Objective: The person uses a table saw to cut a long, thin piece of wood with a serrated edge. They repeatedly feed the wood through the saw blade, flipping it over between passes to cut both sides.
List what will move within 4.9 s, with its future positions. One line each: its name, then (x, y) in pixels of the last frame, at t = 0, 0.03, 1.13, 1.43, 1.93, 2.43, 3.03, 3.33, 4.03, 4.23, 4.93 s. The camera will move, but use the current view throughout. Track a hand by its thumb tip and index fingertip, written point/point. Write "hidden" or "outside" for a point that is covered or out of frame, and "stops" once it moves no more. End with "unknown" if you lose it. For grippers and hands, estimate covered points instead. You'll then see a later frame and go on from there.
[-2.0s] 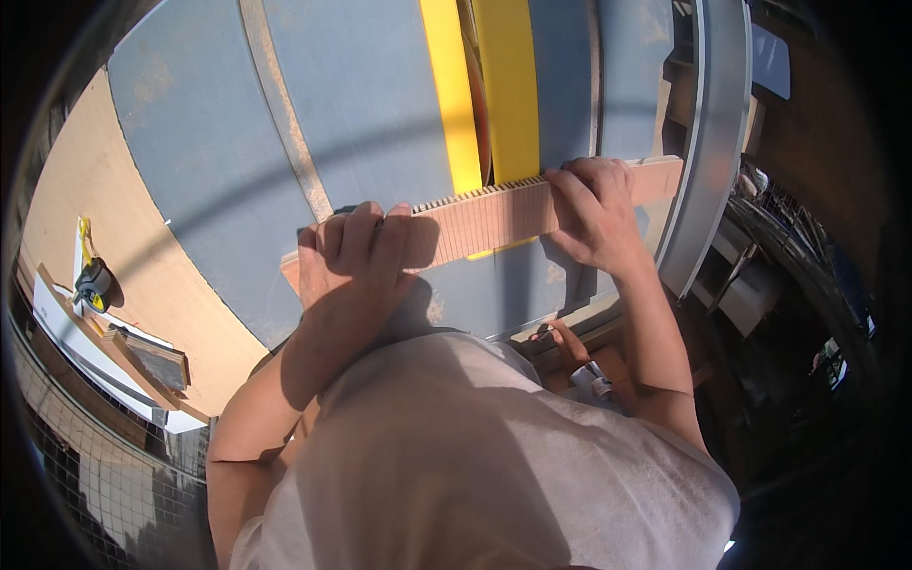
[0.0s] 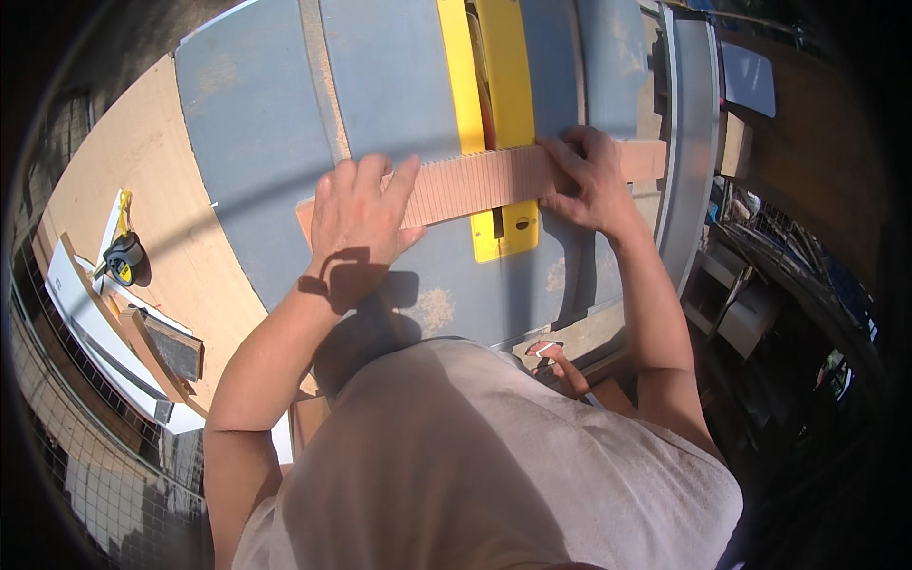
long wooden strip with kerf cuts: (492, 180) (492, 178) (488, 124) (491, 112) (490, 59) (557, 100) (543, 234) (516, 236) (508, 227) stops
left hand: (410, 232)/(413, 160) (409, 230)/(412, 159) (397, 177)/(395, 106) (396, 166)/(395, 92) (393, 106)/(387, 37) (441, 126)/(414, 70) (453, 281)/(435, 220) (431, 279)/(432, 216) (427, 274)/(421, 220) (420, 271)/(428, 232) (419, 276)/(428, 234)
right hand: (547, 198)/(545, 138) (547, 197)/(545, 135) (546, 154)/(537, 88) (547, 138)/(536, 73) (549, 87)/(535, 27) (619, 119)/(590, 71) (610, 257)/(582, 203) (559, 253)/(558, 197) (546, 243)/(551, 200) (550, 241)/(556, 211) (547, 249)/(553, 209)

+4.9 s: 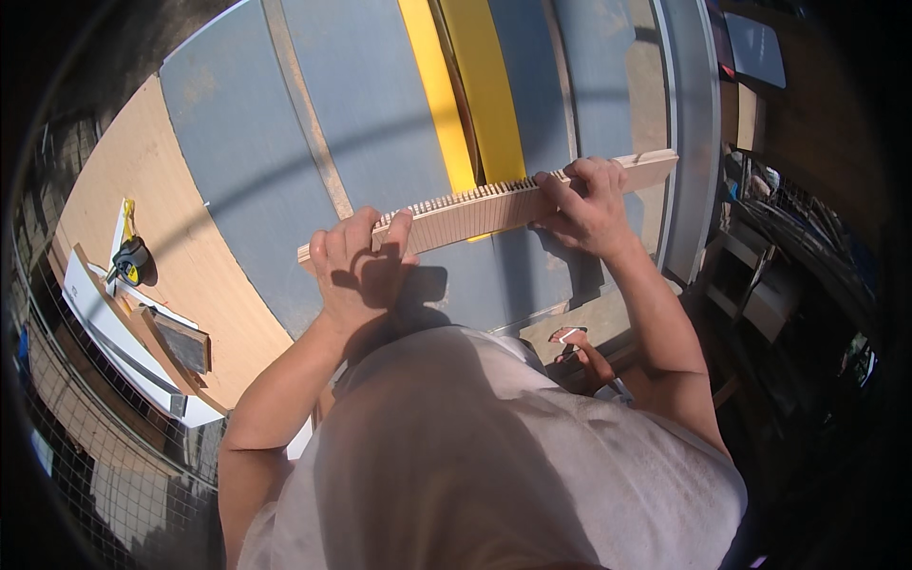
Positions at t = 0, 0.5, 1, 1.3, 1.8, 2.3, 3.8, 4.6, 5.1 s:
long wooden strip with kerf cuts: (492, 208) (490, 204) (490, 200) (486, 195) (481, 178) (477, 157) (463, 65) outside (523, 140)
left hand: (405, 258)/(405, 213) (406, 259)/(401, 208) (407, 258)/(399, 195) (407, 252)/(397, 190) (401, 239)/(390, 171) (396, 216)/(384, 147) (372, 137)/(354, 61) (362, 70)/(340, 7) (410, 198)/(385, 148)
right hand: (539, 223)/(537, 178) (537, 223)/(537, 173) (536, 217)/(531, 157) (535, 207)/(530, 151) (529, 196)/(529, 135) (526, 173)/(527, 111) (528, 87)/(507, 24) (543, 28)/outside (599, 149)/(564, 111)

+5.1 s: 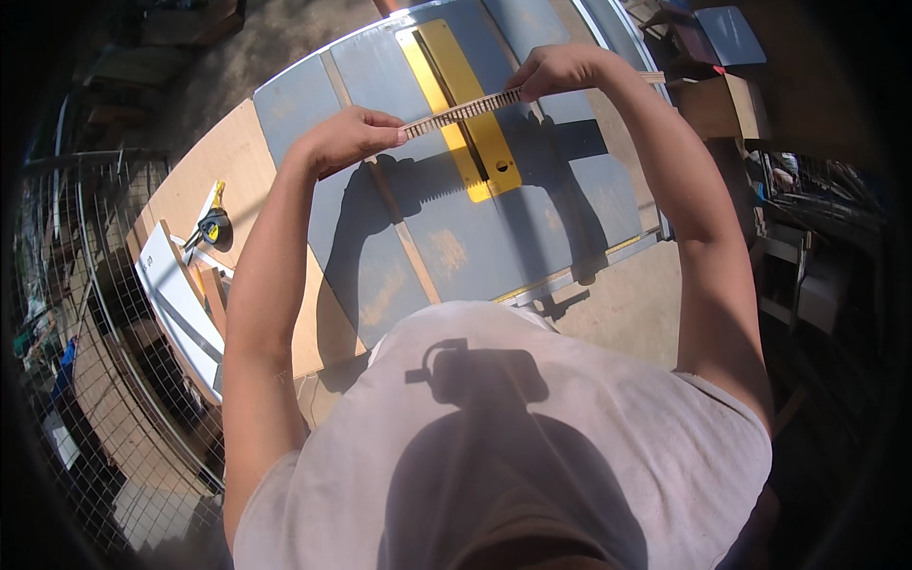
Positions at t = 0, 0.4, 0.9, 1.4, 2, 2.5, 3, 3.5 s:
long wooden strip with kerf cuts: (479, 107) (492, 147) (484, 160) (484, 160) (481, 158) (479, 153) (475, 135) (468, 117)
left hand: (411, 140)/(401, 131) (428, 191)/(414, 152) (432, 208)/(417, 164) (432, 205)/(415, 166) (428, 208)/(414, 160) (426, 203)/(412, 157) (420, 184)/(406, 139) (413, 166)/(399, 122)
right hand: (528, 98)/(510, 91) (546, 155)/(523, 118) (525, 175)/(508, 130) (521, 173)/(507, 132) (513, 168)/(507, 128) (509, 161)/(506, 123) (503, 143)/(500, 107) (510, 126)/(492, 87)

